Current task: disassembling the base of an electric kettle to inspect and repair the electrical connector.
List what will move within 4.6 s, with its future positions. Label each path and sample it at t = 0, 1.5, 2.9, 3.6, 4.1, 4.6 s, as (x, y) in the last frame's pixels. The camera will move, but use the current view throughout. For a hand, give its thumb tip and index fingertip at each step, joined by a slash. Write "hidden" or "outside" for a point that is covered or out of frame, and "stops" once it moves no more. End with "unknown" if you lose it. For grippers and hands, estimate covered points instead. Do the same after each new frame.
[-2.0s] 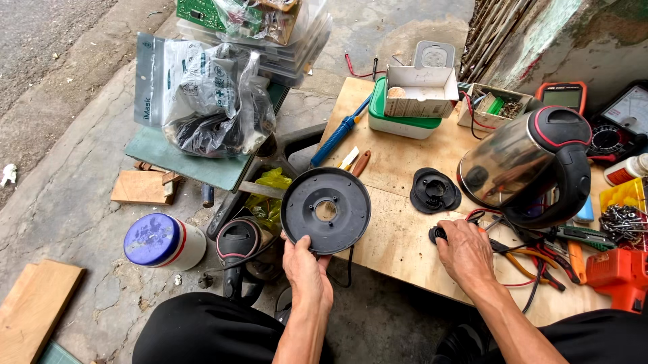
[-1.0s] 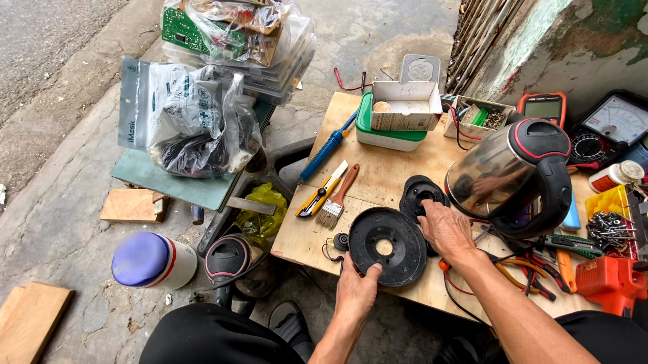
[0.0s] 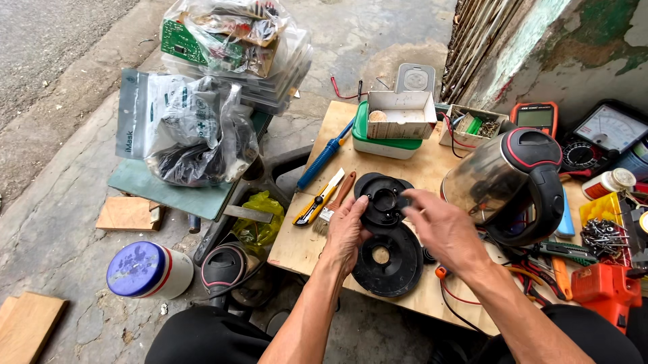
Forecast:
black plastic base cover with label: (384, 199) (389, 206) (416, 183) (398, 195) (404, 200) (406, 198)
left hand: (367, 197)/(372, 193) (374, 206)/(373, 203) (399, 181)/(389, 171) (393, 203)/(386, 195) (405, 206)/(397, 201) (407, 207)/(399, 197)
right hand: (406, 211)/(402, 195) (419, 210)/(413, 204) (440, 189)/(434, 189) (415, 198)/(410, 184) (421, 202)/(412, 178) (420, 203)/(416, 177)

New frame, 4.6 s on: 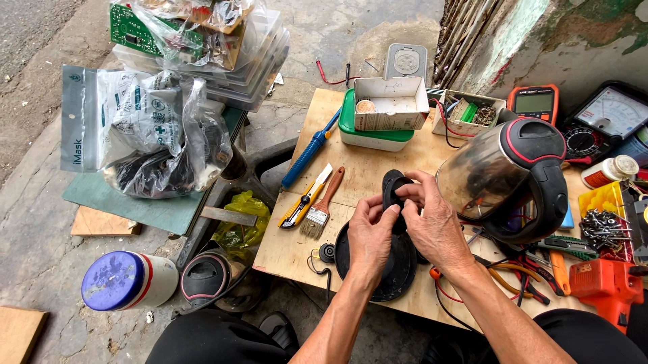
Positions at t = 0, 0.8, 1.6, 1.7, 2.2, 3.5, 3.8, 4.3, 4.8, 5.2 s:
black plastic base cover with label: (396, 197) (394, 179) (348, 188) (290, 212) outside outside outside outside outside outside
left hand: (397, 207)/(388, 196) (411, 211)/(411, 190) (362, 240)/(321, 151) (314, 262)/(265, 178) outside outside outside outside outside outside
right hand: (410, 203)/(406, 174) (420, 191)/(431, 176) (374, 188)/(377, 173) (322, 206)/(320, 189) (95, 329)/(93, 336) outside outside outside outside/(164, 363) (168, 361)/(166, 357)

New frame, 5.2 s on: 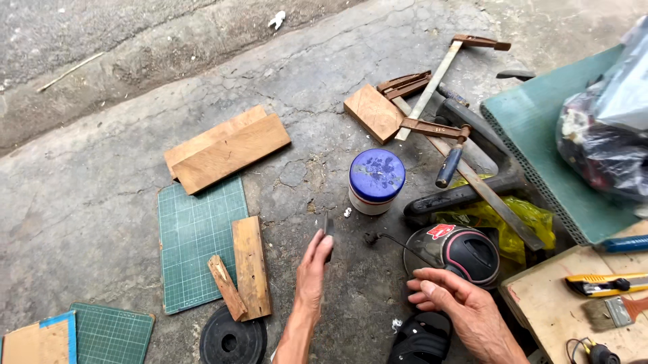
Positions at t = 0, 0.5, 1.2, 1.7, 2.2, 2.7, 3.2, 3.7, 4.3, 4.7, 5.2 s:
black plastic base cover with label: (327, 239) (547, 293) outside outside outside outside outside outside outside outside outside
left hand: (327, 243)/(317, 229) (490, 264)/(580, 300) outside outside outside (625, 363)/outside (609, 363)/outside outside outside outside outside
right hand: (428, 286)/(413, 274) (633, 318)/(601, 289) outside outside outside outside outside outside outside outside outside

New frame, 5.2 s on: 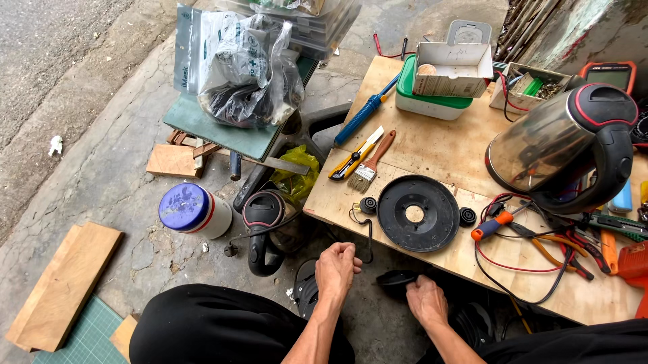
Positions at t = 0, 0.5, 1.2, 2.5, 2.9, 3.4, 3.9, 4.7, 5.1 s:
black plastic base cover with label: (397, 280) (373, 271) (380, 274) (433, 154) stops
small round black kettle connector: (369, 205) (369, 205) (345, 189) (434, 156) (419, 150) (425, 156) (422, 161) stops
black power cord: (370, 235) (368, 230) (365, 225) (388, 220) hidden hidden hidden hidden hidden
left hand: (351, 246)/(358, 251) (369, 220)/(361, 193) (351, 195)/(340, 183) (425, 170)/(425, 162) (419, 171)/(422, 170) (422, 183)/(433, 171) (418, 190)/(431, 174) (418, 191)/(428, 179) (433, 180)/(430, 172)
right hand: (412, 286)/(416, 296) (374, 294)/(375, 249) (395, 282)/(391, 278) (422, 170)/(425, 137) (431, 153)/(419, 141) (441, 156)/(429, 149) (437, 157)/(423, 155) (433, 161)/(420, 156) (430, 161)/(420, 156)

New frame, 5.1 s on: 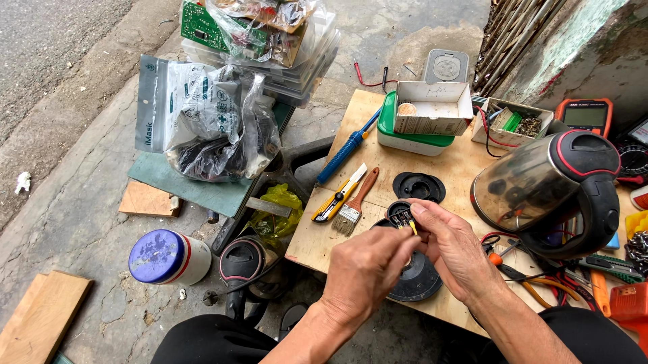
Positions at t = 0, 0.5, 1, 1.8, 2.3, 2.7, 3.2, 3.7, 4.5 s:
small round black kettle connector: (401, 214) (358, 215) (355, 248) (359, 268) (341, 261) (344, 263) (356, 275) (362, 268) (365, 277)
black power cord: hidden (369, 275) (377, 292) (379, 307) (372, 288) (374, 288) (375, 300) (370, 317) (367, 332)
left hand: (417, 241)/(413, 231) (370, 221)/(366, 207) (359, 248)/(354, 245) (354, 263)/(361, 264) (333, 258)/(343, 257) (336, 259)/(346, 260) (352, 265)/(353, 264) (348, 256)/(360, 262) (367, 243)/(376, 274)
right hand: (414, 210)/(404, 203) (424, 196)/(398, 196) (499, 230)/(504, 255) (377, 292)/(370, 297) (377, 294)/(367, 290) (382, 293)/(372, 282) (359, 306)/(363, 296) (378, 275)/(371, 283) (371, 281)/(373, 302)

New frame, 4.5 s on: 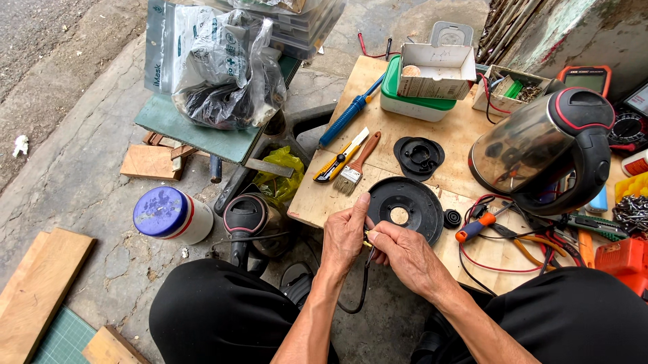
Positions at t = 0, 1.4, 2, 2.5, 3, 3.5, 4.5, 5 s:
small round black kettle connector: (366, 229) (358, 228) hidden hidden hidden (310, 130) (251, 55) (220, 88)
black power cord: (366, 278) (377, 282) (385, 289) (387, 284) (393, 280) (414, 251) (412, 232) (411, 237)
left hand: (369, 196)/(376, 227) (360, 189)/(353, 224) (375, 189)/(375, 234) (386, 189)/(383, 229) (393, 189)/(392, 225) (299, 116)/(322, 112) (265, 73)/(251, 33) (231, 93)/(214, 88)
right hand: (371, 233)/(372, 253) (363, 236)/(364, 251) (368, 243)/(370, 269) (378, 241)/(373, 262) (386, 239)/(379, 259) (410, 218)/(397, 237) (398, 195)/(399, 218) (396, 200)/(398, 221)

